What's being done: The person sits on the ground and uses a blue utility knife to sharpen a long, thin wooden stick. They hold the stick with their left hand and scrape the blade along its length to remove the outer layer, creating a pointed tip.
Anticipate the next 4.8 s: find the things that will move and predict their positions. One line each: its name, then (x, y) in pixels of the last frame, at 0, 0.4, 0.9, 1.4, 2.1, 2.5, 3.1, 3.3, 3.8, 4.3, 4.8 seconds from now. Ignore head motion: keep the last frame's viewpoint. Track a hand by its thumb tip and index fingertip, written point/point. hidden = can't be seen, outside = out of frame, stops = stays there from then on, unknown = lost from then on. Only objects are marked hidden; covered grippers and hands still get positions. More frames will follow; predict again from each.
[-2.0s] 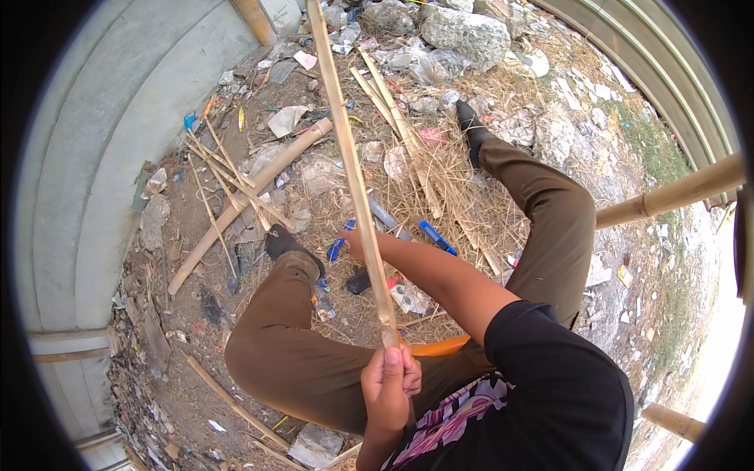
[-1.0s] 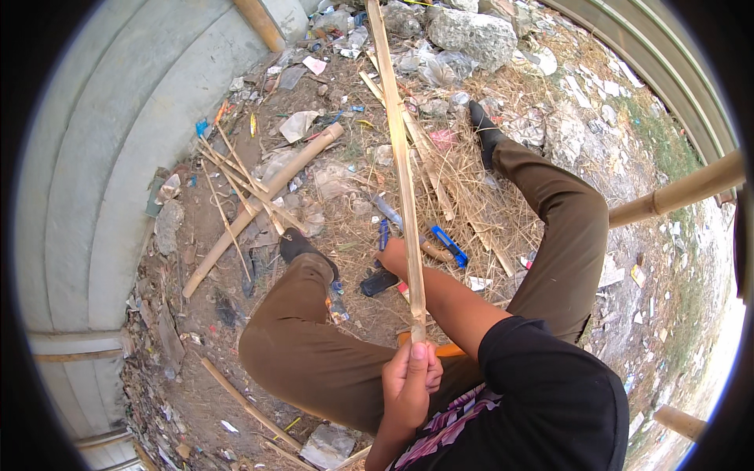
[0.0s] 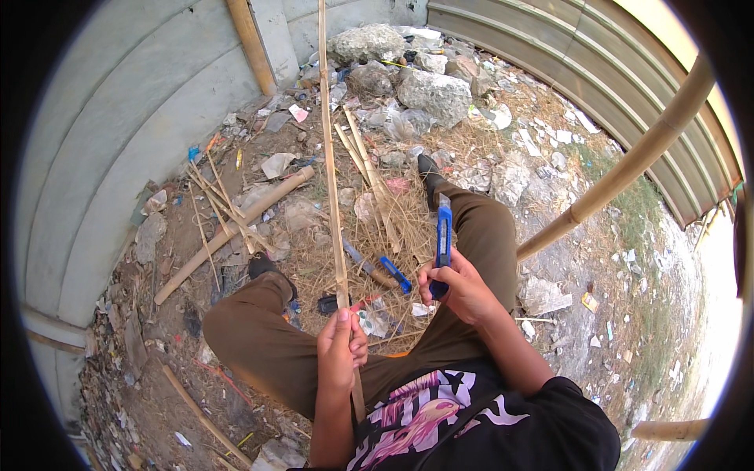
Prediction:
long thin bamboo stick: (332, 194) (346, 216) (353, 212) (357, 210) (362, 207) (371, 212) (372, 217) (373, 216) (419, 215) (392, 220) (397, 221)
blue utility knife: (443, 245) (416, 273) (406, 278) (408, 285) (416, 274) (401, 285) (404, 288) (404, 285) (456, 182) (419, 300) (415, 297)
right hand: (434, 259)/(429, 256) (424, 288)/(408, 273) (414, 290)/(396, 286) (418, 297)/(394, 293) (412, 283)/(412, 278) (396, 299)/(416, 285) (401, 302)/(432, 286) (401, 300)/(435, 282) (446, 198)/(471, 203) (408, 308)/(417, 297) (410, 273)/(424, 288)

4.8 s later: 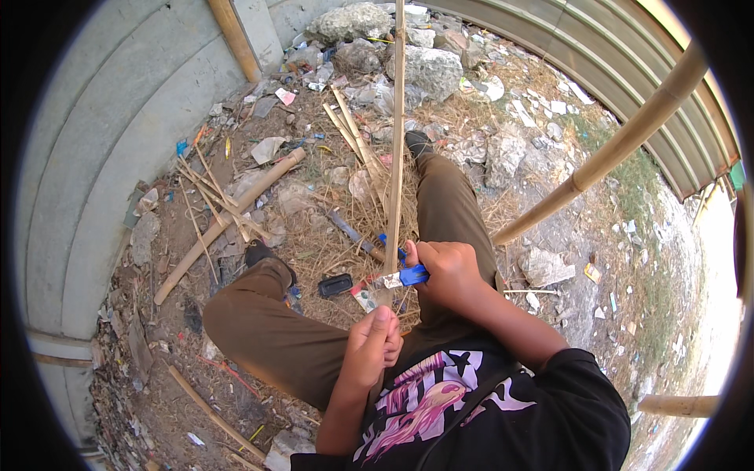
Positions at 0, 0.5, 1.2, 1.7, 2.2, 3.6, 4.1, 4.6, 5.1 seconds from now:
long thin bamboo stick: (396, 194) (393, 192) (405, 187) (413, 188) (395, 183) (415, 194) (416, 197) (414, 200) (404, 192)
blue utility knife: (419, 273) (422, 239) (424, 254) (438, 185) (418, 231) (440, 234) (449, 210) (424, 292) (424, 270)
left hand: (380, 306)/(390, 333) (379, 305)/(388, 332) (386, 309)/(393, 335) (394, 307)/(397, 332) (381, 305)/(389, 331) (392, 312)/(397, 339) (394, 312)/(400, 338) (396, 312)/(400, 330) (387, 308)/(396, 331)
right hand: (412, 248)/(428, 263) (419, 205)/(435, 228) (422, 228)/(440, 245) (439, 167)/(453, 188) (416, 218)/(433, 230) (429, 219)/(445, 237) (440, 205)/(453, 227) (425, 261)/(443, 279) (417, 258)/(430, 263)

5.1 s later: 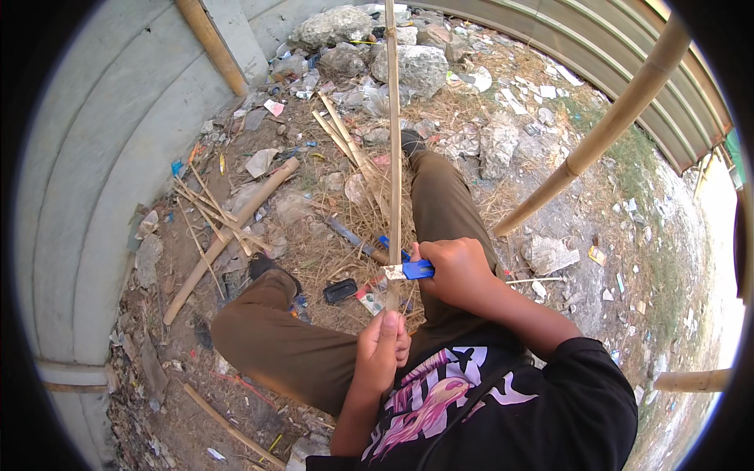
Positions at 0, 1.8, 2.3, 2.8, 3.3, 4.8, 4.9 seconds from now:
long thin bamboo stick: (396, 194) (393, 200) (387, 200) (381, 200) (368, 202) (424, 203) (425, 203)
blue utility knife: (423, 270) (421, 272) (426, 253) (413, 297) (405, 294) (440, 301) (440, 299)
right hand: (415, 259)/(428, 263) (415, 230)/(432, 248) (409, 241)/(424, 246) (404, 268)/(424, 283) (393, 261)/(413, 275) (424, 278)/(444, 290) (424, 274)/(444, 288)

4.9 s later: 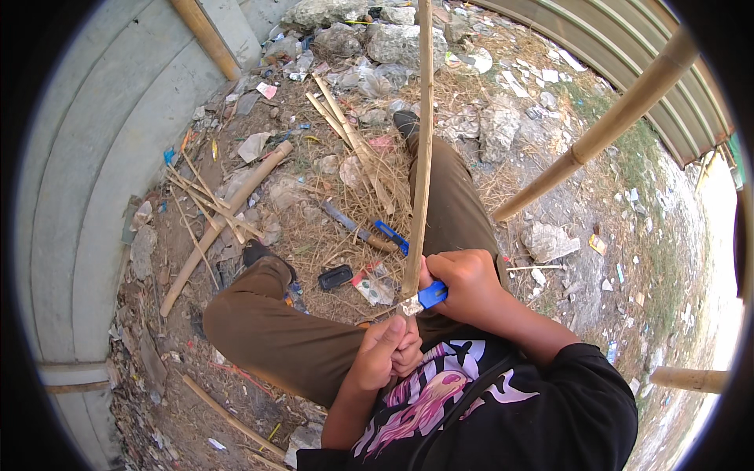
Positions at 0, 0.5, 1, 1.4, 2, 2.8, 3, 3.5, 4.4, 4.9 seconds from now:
long thin bamboo stick: (422, 191) (387, 192) (428, 187) (409, 189) (404, 189) (410, 190) (438, 193) (418, 193) (372, 190) (405, 188)
blue utility knife: (437, 292) (417, 274) (449, 210) (428, 284) (424, 278) (427, 286) (458, 225) (435, 289) (407, 276) (429, 201)
left hand: (393, 316)/(402, 348) (378, 310)/(390, 339) (400, 317)/(408, 344) (393, 311)/(401, 337) (392, 306)/(400, 333) (386, 311)/(394, 348) (402, 309)/(407, 348) (392, 313)/(401, 347) (370, 306)/(385, 339) (392, 316)/(402, 346)
right hand: (420, 266)/(441, 281) (407, 240)/(427, 257) (434, 202)/(445, 211) (417, 267)/(433, 278) (417, 247)/(430, 257) (413, 261)/(430, 271) (435, 212)/(449, 228) (421, 275)/(433, 276) (407, 255)/(417, 258) (424, 204)/(426, 201)

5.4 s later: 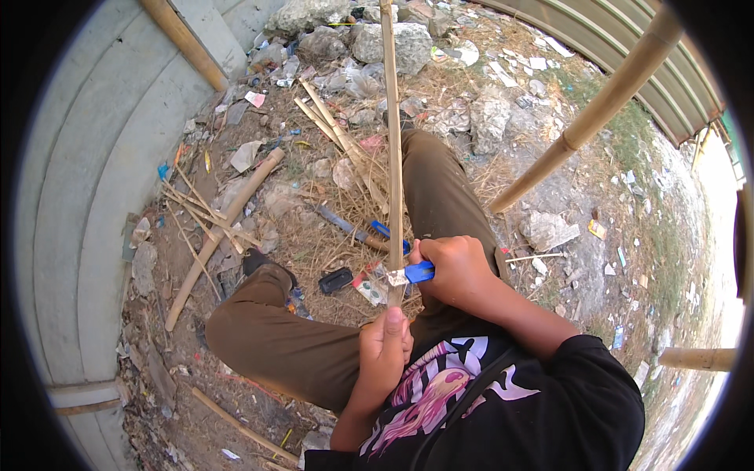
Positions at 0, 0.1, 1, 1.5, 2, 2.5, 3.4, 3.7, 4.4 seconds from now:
long thin bamboo stick: (396, 188) (393, 186) (384, 188) (374, 185) (358, 166) (351, 168) (320, 167) (320, 160) hidden
blue utility knife: (423, 272) (422, 267) (413, 273) (405, 259) (387, 176) (374, 194) (386, 175) (379, 165) (382, 178)
left hand: (391, 310)/(402, 336) (390, 309)/(400, 336) (386, 306)/(398, 333) (381, 300)/(399, 323) (373, 298)/(386, 326) (366, 296)/(380, 323) (348, 297)/(365, 319) (349, 300)/(367, 324) unknown
right hand: (415, 252)/(428, 264) (414, 250)/(427, 260) (406, 254)/(420, 259) (400, 238)/(412, 244) (381, 162)/(391, 172) (352, 211)/(369, 218) (364, 192)/(382, 197) (371, 163)/(372, 180) (373, 182)/(381, 190)

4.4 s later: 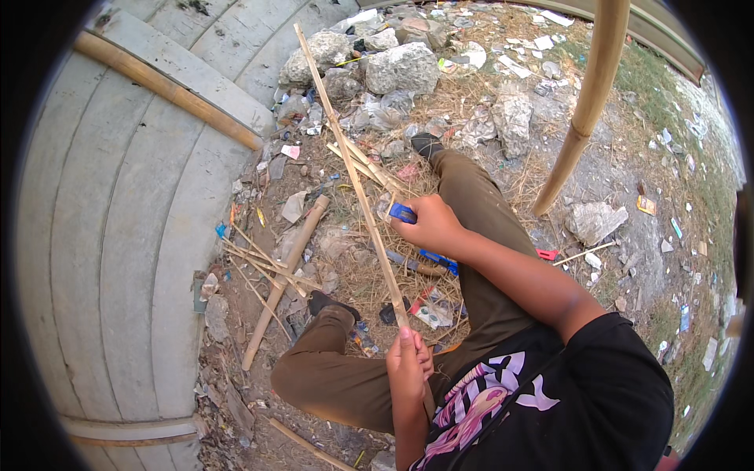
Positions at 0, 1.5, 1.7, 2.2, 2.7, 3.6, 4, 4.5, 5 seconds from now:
blue utility knife: (406, 215) (408, 205) (409, 228) (409, 210) (415, 228) (413, 259) (411, 189) (412, 208) (417, 228)
right hand: (398, 222)/(409, 227) (407, 214)/(415, 215) (411, 236)/(420, 236) (411, 219)/(418, 219) (417, 236)/(428, 238) (414, 266)/(424, 261) (406, 192)/(418, 198) (409, 212)/(420, 216) (415, 235)/(423, 236)

